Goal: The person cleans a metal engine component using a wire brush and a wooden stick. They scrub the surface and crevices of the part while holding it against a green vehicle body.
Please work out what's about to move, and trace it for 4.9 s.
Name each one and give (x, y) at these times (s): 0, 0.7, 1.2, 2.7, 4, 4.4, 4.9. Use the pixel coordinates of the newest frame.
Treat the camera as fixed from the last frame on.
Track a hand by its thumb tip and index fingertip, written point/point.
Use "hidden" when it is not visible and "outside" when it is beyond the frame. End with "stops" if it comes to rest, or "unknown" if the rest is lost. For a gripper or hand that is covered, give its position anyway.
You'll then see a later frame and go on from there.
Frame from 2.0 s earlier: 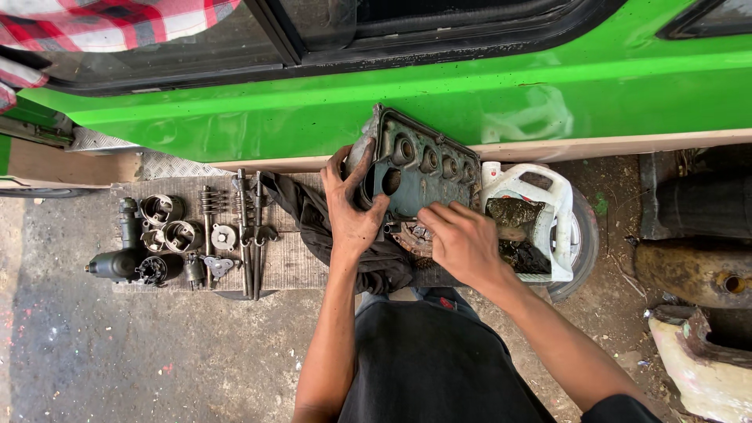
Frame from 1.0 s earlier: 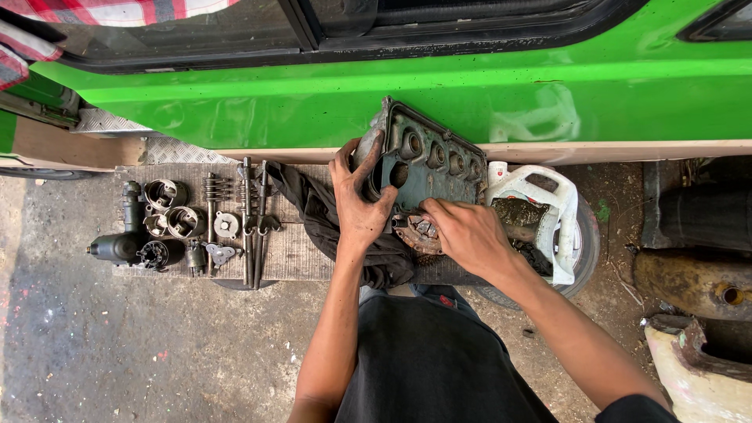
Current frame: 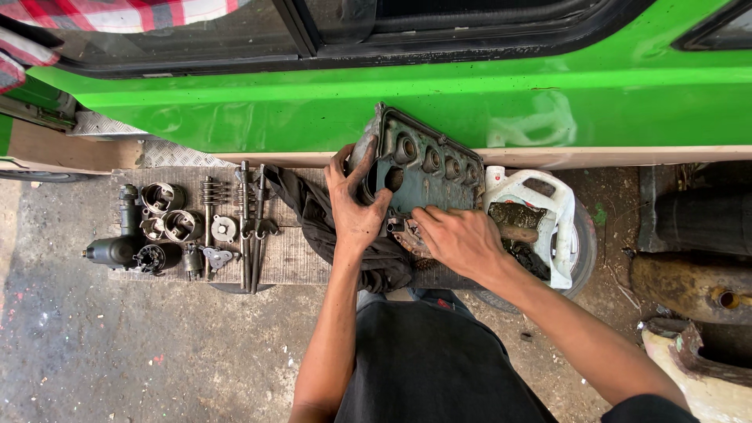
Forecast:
metal engine valve cover: (421, 166) (421, 164) (423, 163) (431, 165) (434, 163) (441, 161) (444, 164)
wooden-handled brush: (508, 231) (523, 236) (513, 234) (527, 260) (528, 278) stops
left hand: (383, 194)/(374, 146) (384, 194)/(376, 145) (384, 194)/(375, 144) (404, 202)/(394, 145) (415, 200)/(406, 144) (423, 199)/(415, 143) (428, 200)/(420, 143)
right hand: (423, 220)/(418, 205) (450, 223)/(439, 209) (443, 224)/(425, 207) (473, 243)/(467, 247) (467, 244)/(457, 219) (469, 247)/(461, 227) (482, 250)/(474, 252)

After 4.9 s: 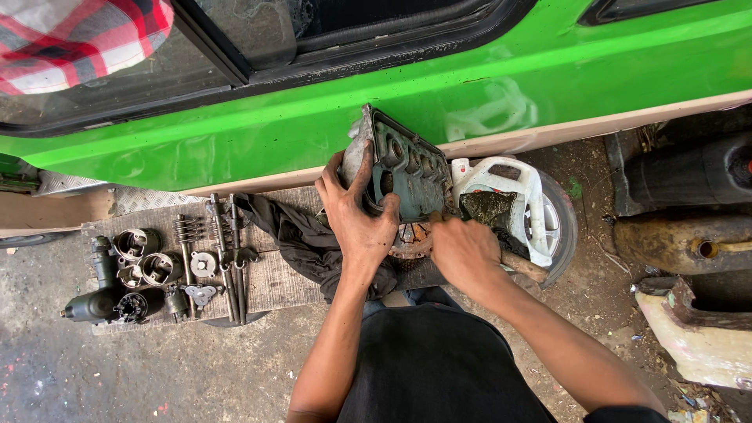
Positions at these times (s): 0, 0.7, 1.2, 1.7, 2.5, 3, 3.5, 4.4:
wooden-handled brush: (510, 260) (512, 265) (512, 218) (501, 207) (497, 208) (496, 214) (496, 213) (493, 205)
left hand: (391, 203)/(372, 148) (392, 203)/(376, 145) (391, 216)/(382, 155) (393, 213)/(384, 153) (388, 212)/(381, 155) stops
right hand: (458, 242)/(452, 245) (447, 248)/(446, 240) (457, 228)/(438, 218) (436, 231)/(421, 217) (429, 233)/(415, 218) (439, 235)/(426, 217) (443, 236)/(430, 217) (428, 230)/(412, 217)

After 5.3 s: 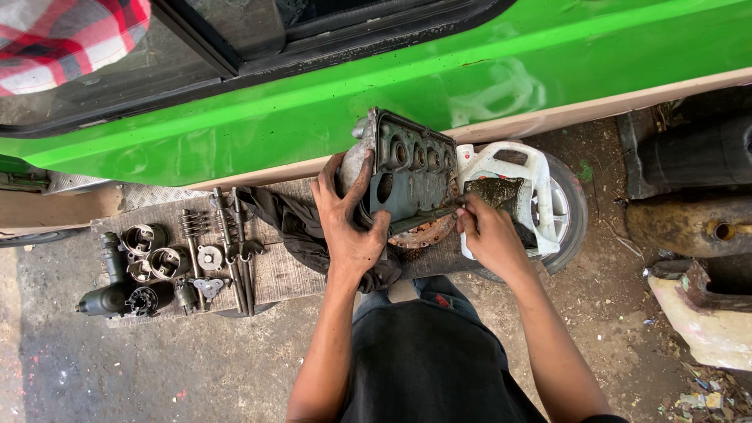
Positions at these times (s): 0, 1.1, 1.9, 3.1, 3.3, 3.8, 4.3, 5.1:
metal engine valve cover: (403, 172) (399, 172) (394, 179) (408, 171) (410, 171) (410, 165) (413, 163) (415, 160)
wooden-handled brush: (463, 204) (519, 230) (509, 235) (499, 207) (502, 210) (505, 209) (508, 209) (511, 203)
left hand: (380, 219)/(373, 160) (360, 213)/(349, 160) (356, 217)/(343, 165) (377, 216)/(372, 159) (379, 217)/(376, 159) (386, 211)/(384, 153) (385, 207)/(387, 151) (385, 202)/(391, 146)
right hand: (463, 212)/(459, 208) (461, 223)/(457, 215) (440, 219)/(439, 213) (429, 228)/(409, 216) (439, 229)/(416, 213) (437, 236)/(422, 214) (448, 226)/(425, 206) (457, 225)/(433, 201)

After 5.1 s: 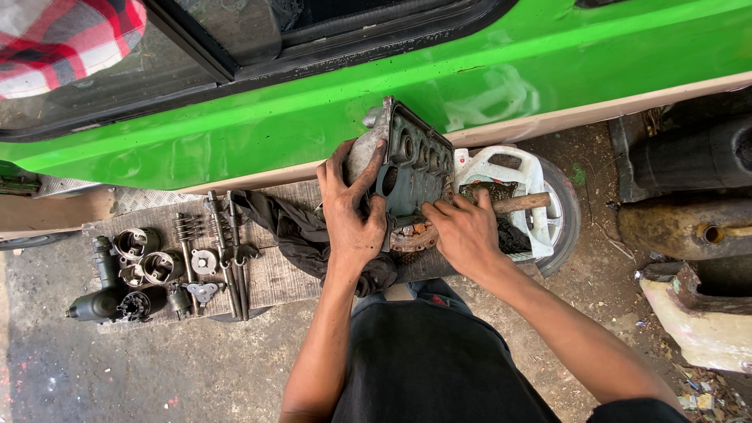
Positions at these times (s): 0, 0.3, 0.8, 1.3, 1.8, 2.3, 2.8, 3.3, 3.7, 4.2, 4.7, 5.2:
wooden-handled brush: (503, 206) (501, 209) (508, 207) (505, 253) (445, 222) (435, 224) (439, 226) (440, 226) (432, 223) (422, 226) (436, 224) (447, 220)
left hand: (376, 204)/(383, 149) (379, 205)/(384, 149) (379, 205)/(384, 147) (380, 201)/(385, 147) (386, 202)/(393, 146) (385, 199)/(393, 143) (390, 199)/(399, 140) (392, 198)/(398, 142) (389, 197)/(396, 144) (390, 193)/(398, 139) (391, 190)/(401, 144) (389, 178)/(395, 141)
right hand: (450, 227)/(426, 204) (446, 228)/(427, 207) (461, 223)/(438, 201) (451, 229)/(445, 214) (450, 240)/(442, 220) (452, 236)/(439, 219) (455, 242)/(446, 220) (451, 240)/(443, 225) (447, 238)/(436, 227) (436, 240)/(429, 227) (446, 237)/(436, 222) (441, 228)/(440, 215)

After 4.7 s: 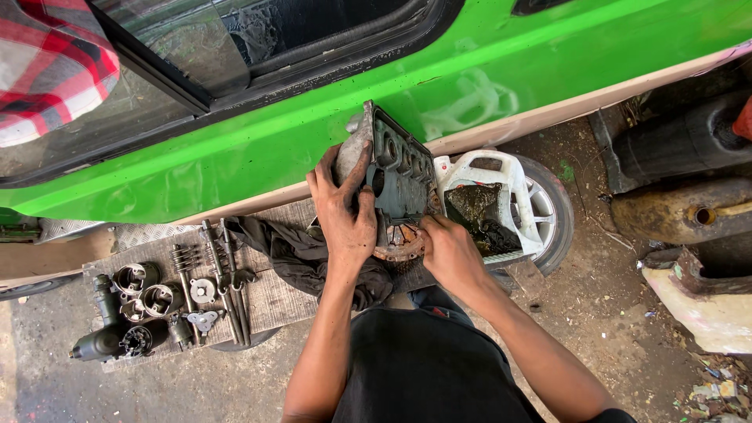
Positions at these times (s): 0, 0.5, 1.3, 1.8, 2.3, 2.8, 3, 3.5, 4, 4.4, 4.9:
metal engine valve cover: (389, 166) (386, 162) (386, 167) (398, 146) (393, 152) (384, 163) (384, 162) (380, 161) (374, 170) stops
wooden-handled brush: (417, 223) (425, 218) (429, 220) (438, 209) (425, 210) (469, 191) (467, 200) (463, 208) (476, 204) (421, 209) (477, 208)
left hand: (366, 194)/(370, 149) (359, 181)/(365, 147) (355, 190)/(312, 136) (375, 175)/(326, 121) (356, 200)/(320, 128) (341, 194)/(317, 151) (343, 194)/(319, 150) (342, 197)/(313, 146) (336, 210)/(304, 148) (330, 217)/(299, 160) (333, 211)/(305, 166)
right hand: (428, 235)/(418, 221) (420, 226)/(419, 214) (432, 227)/(426, 218) (430, 210)/(423, 202) (428, 216)/(424, 208) (408, 215)/(397, 211) (399, 217)/(390, 218) (394, 224)/(383, 222) (411, 219)/(404, 218) (419, 207)/(423, 207) (412, 198)/(408, 194)

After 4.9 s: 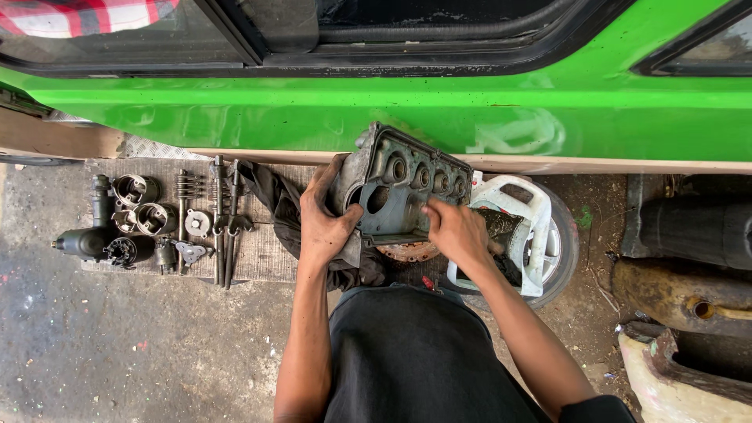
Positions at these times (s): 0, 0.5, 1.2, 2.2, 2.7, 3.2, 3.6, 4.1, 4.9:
metal engine valve cover: (404, 187) (399, 189) (377, 187) (370, 191) (374, 192) (376, 192) stops
wooden-handled brush: (491, 246) (424, 235) (417, 225) (379, 197) (380, 198) (387, 201) (387, 206) (397, 208) (402, 208)
left hand: (355, 212)/(341, 157) (347, 203)/(335, 156) (343, 204)/(339, 146) (341, 209)/(343, 151) (358, 206)/(357, 150) (357, 207)/(359, 151) (356, 209)/(356, 156) stops
right hand: (432, 215)/(428, 209) (416, 230)/(423, 223) (419, 228)/(423, 207) (426, 210)/(382, 198) (421, 231)/(407, 224) (442, 219)/(428, 230) (429, 233)/(401, 227) (435, 232)/(423, 227) (448, 249)/(417, 213)

